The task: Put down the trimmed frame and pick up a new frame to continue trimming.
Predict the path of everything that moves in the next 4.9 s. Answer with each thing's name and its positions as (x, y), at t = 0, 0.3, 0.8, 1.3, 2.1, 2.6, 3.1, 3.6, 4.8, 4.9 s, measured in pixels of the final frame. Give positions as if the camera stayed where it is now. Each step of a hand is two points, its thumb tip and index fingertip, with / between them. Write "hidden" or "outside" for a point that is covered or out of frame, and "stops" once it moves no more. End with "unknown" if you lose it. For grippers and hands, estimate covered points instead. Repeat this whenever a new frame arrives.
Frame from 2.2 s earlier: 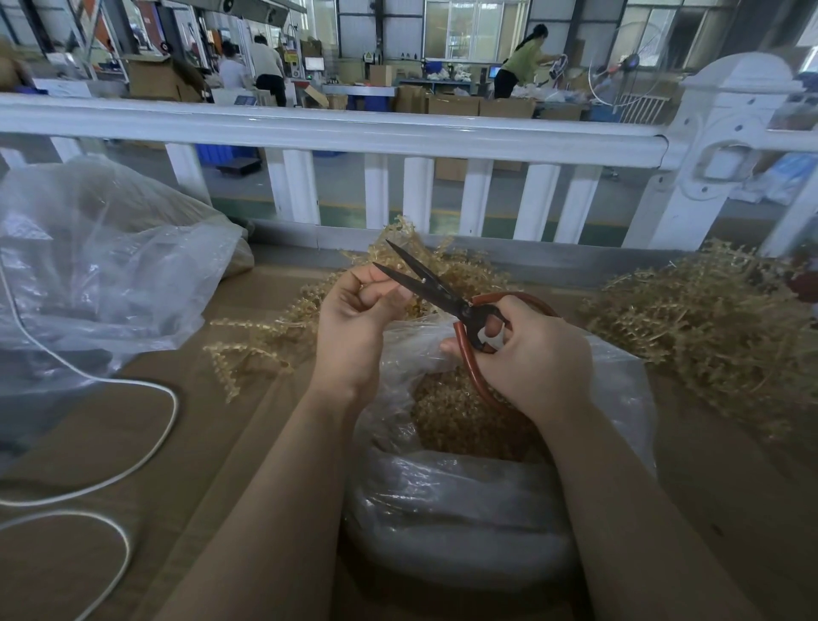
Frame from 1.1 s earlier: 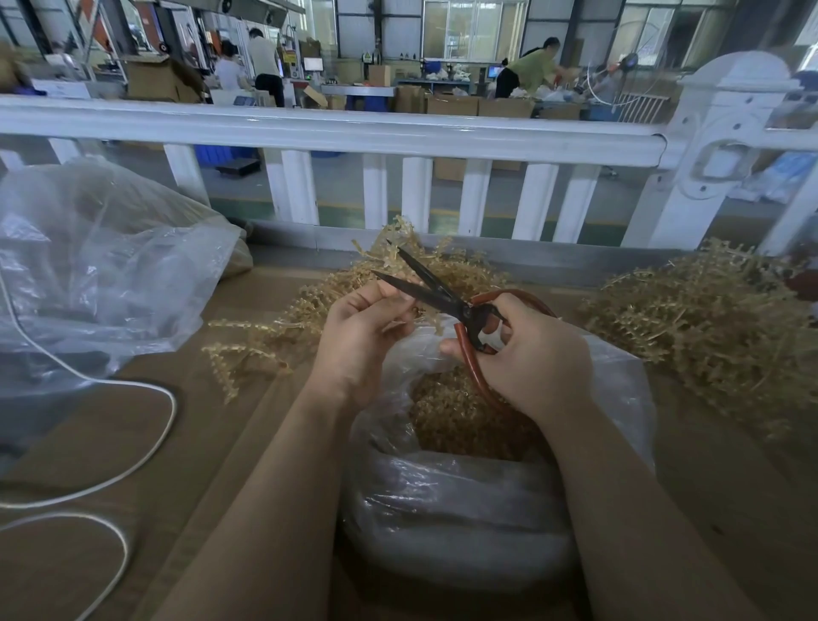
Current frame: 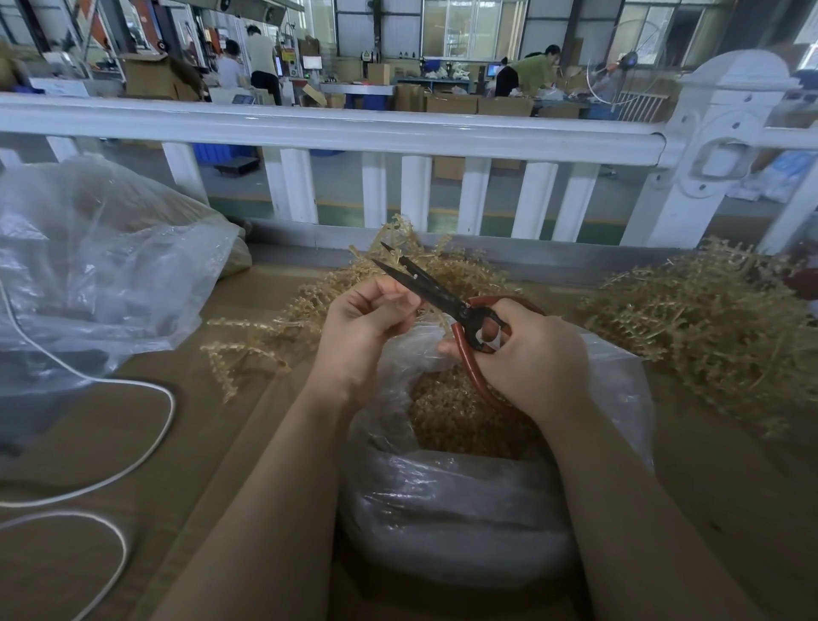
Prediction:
red-handled scissors: (463, 312) (463, 312) (461, 317) (464, 317) (478, 302) (468, 311) (465, 313) (466, 312) (480, 301) (482, 299)
golden plastic sprig frame: (419, 300) (411, 290) (402, 284) (403, 285) (409, 294) (421, 304) (417, 296) (415, 294) (393, 295) (382, 292)
left hand: (416, 302)/(410, 307) (403, 289)/(413, 296) (401, 293)/(400, 296) (397, 296)/(401, 291) (394, 285)/(400, 284) (416, 295)/(416, 288) (419, 296)/(404, 272) (421, 298)/(410, 279) (386, 295)/(381, 282) (369, 294)/(365, 277)
right hand: (439, 335)/(470, 317) (440, 336)/(470, 318) (438, 343)/(464, 319) (442, 339)/(467, 316) (451, 332)/(482, 316) (445, 340)/(478, 320) (443, 341)/(476, 315) (446, 339)/(473, 319) (454, 327)/(483, 320) (456, 325)/(486, 320)

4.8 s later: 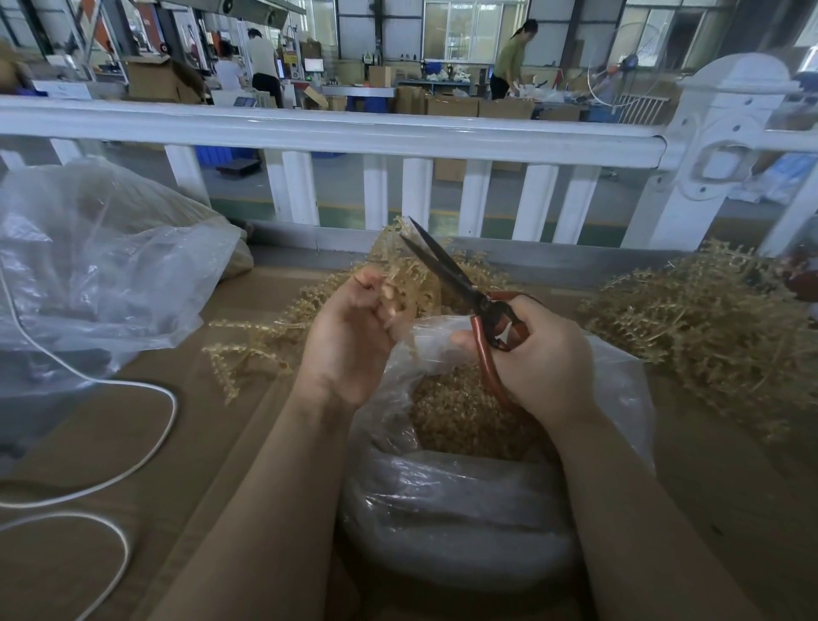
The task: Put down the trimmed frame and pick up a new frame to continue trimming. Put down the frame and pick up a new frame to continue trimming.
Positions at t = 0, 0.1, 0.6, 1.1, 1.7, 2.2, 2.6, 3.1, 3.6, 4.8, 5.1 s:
red-handled scissors: (481, 303) (483, 301) (487, 302) (487, 304) (489, 306) (480, 334) (476, 332) (478, 329) (503, 298) (507, 281) (516, 274)
golden plastic sprig frame: (394, 297) (383, 294) (381, 300) (309, 287) (250, 307) (249, 347) hidden hidden hidden hidden hidden
golden plastic sprig frame: hidden hidden hidden hidden hidden (367, 293) (366, 291) (353, 265) (346, 246) (434, 288) (445, 291)
left hand: (387, 297)/(382, 284) (370, 296)/(366, 279) (354, 292)/(352, 266) (294, 290)/(284, 259) (233, 319)/(244, 302) (373, 327)/(392, 285) (372, 327)/(375, 311) (332, 250)/(342, 247) (323, 244)/(334, 237) (422, 268)/(425, 275) (483, 306)/(468, 312)
right hand: (455, 330)/(484, 322) (456, 327)/(487, 322) (458, 326)/(493, 326) (461, 327)/(492, 323) (459, 326)/(493, 325) (450, 355)/(496, 363) (452, 353)/(495, 362) (453, 345)/(494, 358) (479, 317)/(503, 345) (474, 311)/(474, 327) (476, 302)/(480, 312)

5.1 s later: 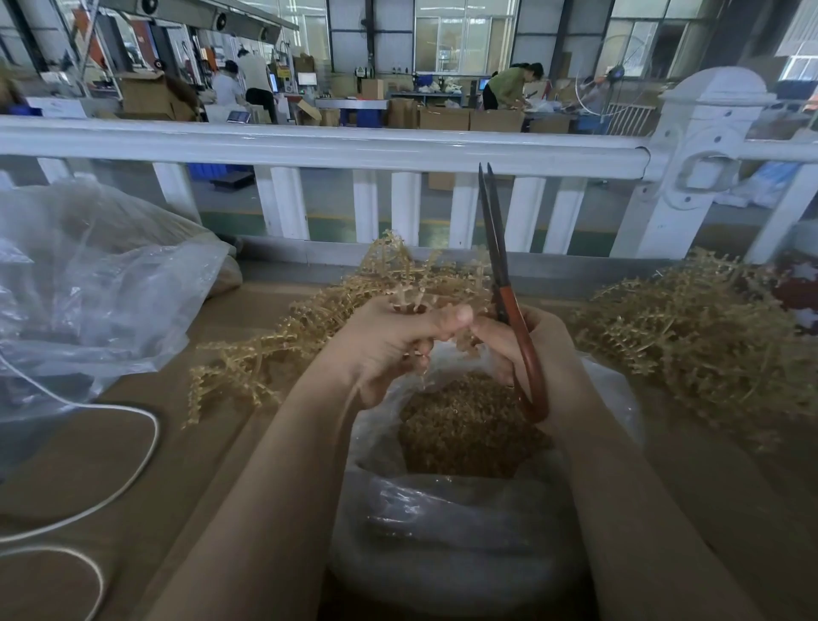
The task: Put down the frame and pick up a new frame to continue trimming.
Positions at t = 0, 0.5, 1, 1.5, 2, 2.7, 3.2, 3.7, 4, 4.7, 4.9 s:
red-handled scissors: (504, 288) (505, 289) (497, 292) (476, 311) (498, 293) (491, 295) (469, 327) (468, 331) stops
golden plastic sprig frame: (432, 307) (450, 310) (438, 296) (403, 302) (439, 296) (423, 305) (388, 295) (397, 307) (397, 309) (403, 324) (402, 325)
left hand: (469, 322)/(456, 328) (467, 338)/(467, 333) (456, 313)/(445, 320) (413, 288)/(410, 286) (437, 309)/(398, 272) (461, 333)/(465, 340) (416, 299)/(423, 304) (409, 305)/(419, 317) (410, 306)/(417, 321) (416, 319)/(426, 327) (417, 321)/(427, 327)
right hand: (464, 317)/(468, 327) (469, 320)/(468, 330) (463, 317)/(467, 331) (446, 335)/(466, 339) (464, 326)/(465, 333) (457, 330)/(460, 332) (440, 359)/(468, 345) (437, 363)/(467, 335) stops

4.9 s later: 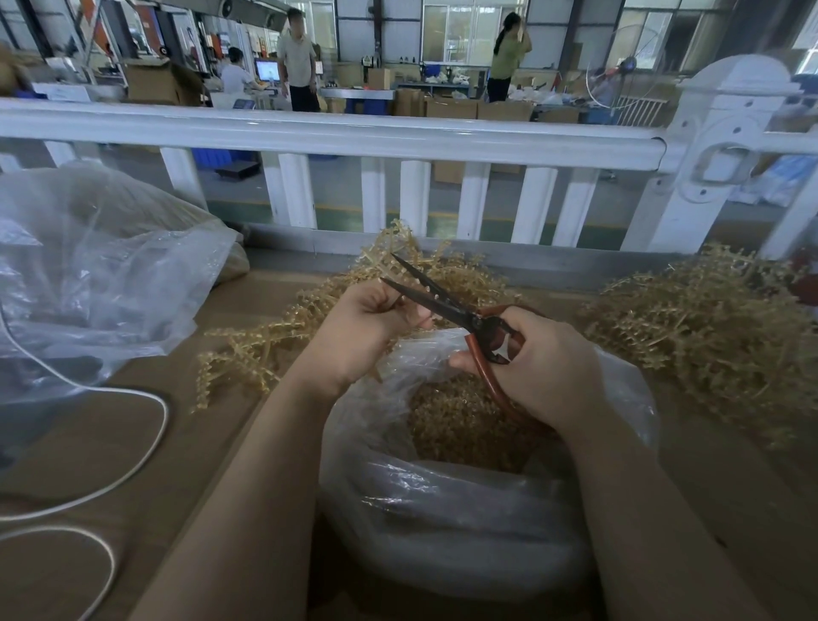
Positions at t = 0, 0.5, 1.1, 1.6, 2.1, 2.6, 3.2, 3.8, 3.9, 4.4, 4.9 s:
left hand: (426, 309)/(437, 316) (435, 319)/(445, 321) (420, 303)/(435, 303) (426, 309)/(438, 304) (430, 306)/(441, 313) (423, 306)/(432, 299) (429, 307)/(437, 300) (427, 314)/(430, 309) (429, 315)/(429, 311) (428, 316)/(428, 303) (426, 317)/(438, 307)

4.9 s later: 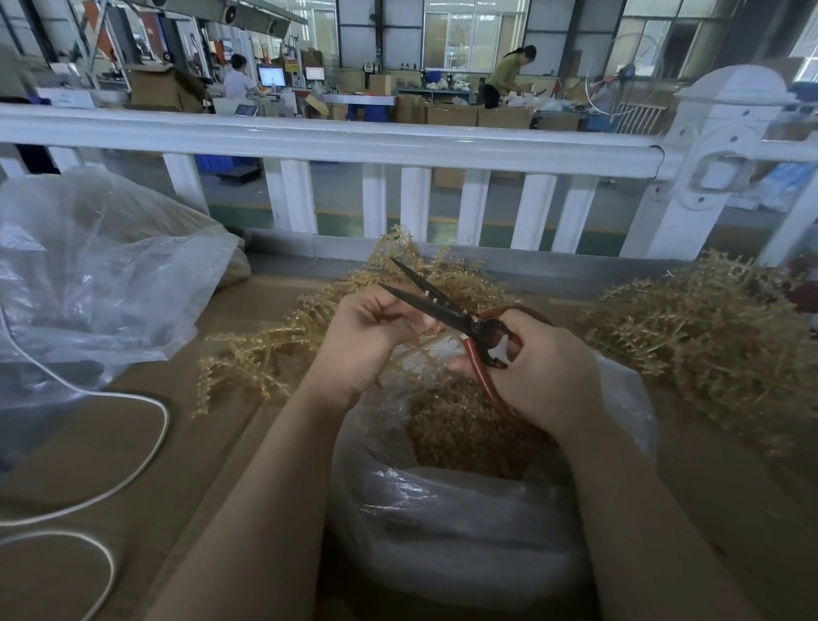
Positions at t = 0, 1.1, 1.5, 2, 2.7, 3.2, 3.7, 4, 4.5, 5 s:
red-handled scissors: (472, 328) (474, 327) (475, 325) (473, 326) (477, 322) (509, 292) (536, 279) (530, 278) (523, 281) (479, 311)
golden plastic sprig frame: (415, 330) (420, 330) (424, 331) (421, 332) (420, 334) (450, 299) (458, 313) (458, 314) (401, 284) (373, 293)
left hand: (426, 323)/(439, 313) (429, 314)/(435, 312) (431, 320)/(436, 314) (429, 319)/(443, 313) (423, 310)/(430, 311) (453, 319)/(418, 261) (465, 350)/(449, 327) (465, 355)/(465, 337) (423, 294)/(426, 297) (416, 299)/(399, 278)
right hand: (451, 357)/(475, 331) (448, 356)/(469, 328) (447, 353)/(470, 330) (446, 354)/(467, 329) (445, 356)/(478, 353) (474, 326)/(477, 329) (492, 307)/(486, 320) (488, 306)/(485, 316) (487, 305)/(488, 314) (444, 342)/(467, 329)

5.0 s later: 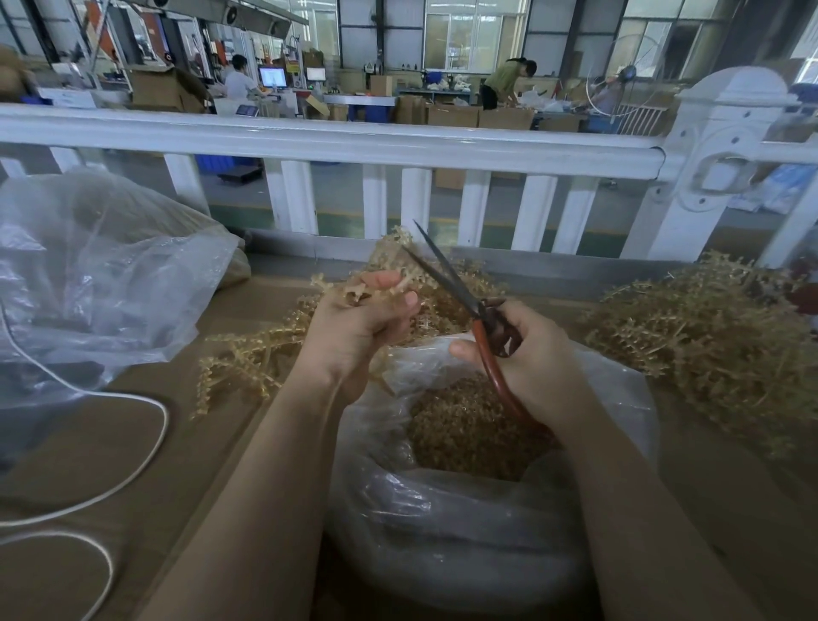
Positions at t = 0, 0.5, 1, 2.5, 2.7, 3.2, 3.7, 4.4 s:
red-handled scissors: (479, 312) (477, 321) stops
golden plastic sprig frame: (373, 294) (375, 304) (379, 290) (388, 289) (388, 287) (391, 297) stops
left hand: (416, 300)/(399, 279) (407, 304)/(409, 308) (430, 317)/(421, 306) (427, 313)/(428, 302) (422, 305)/(425, 304) (427, 316)/(434, 316) (428, 316)/(437, 315) (415, 296)/(409, 287)

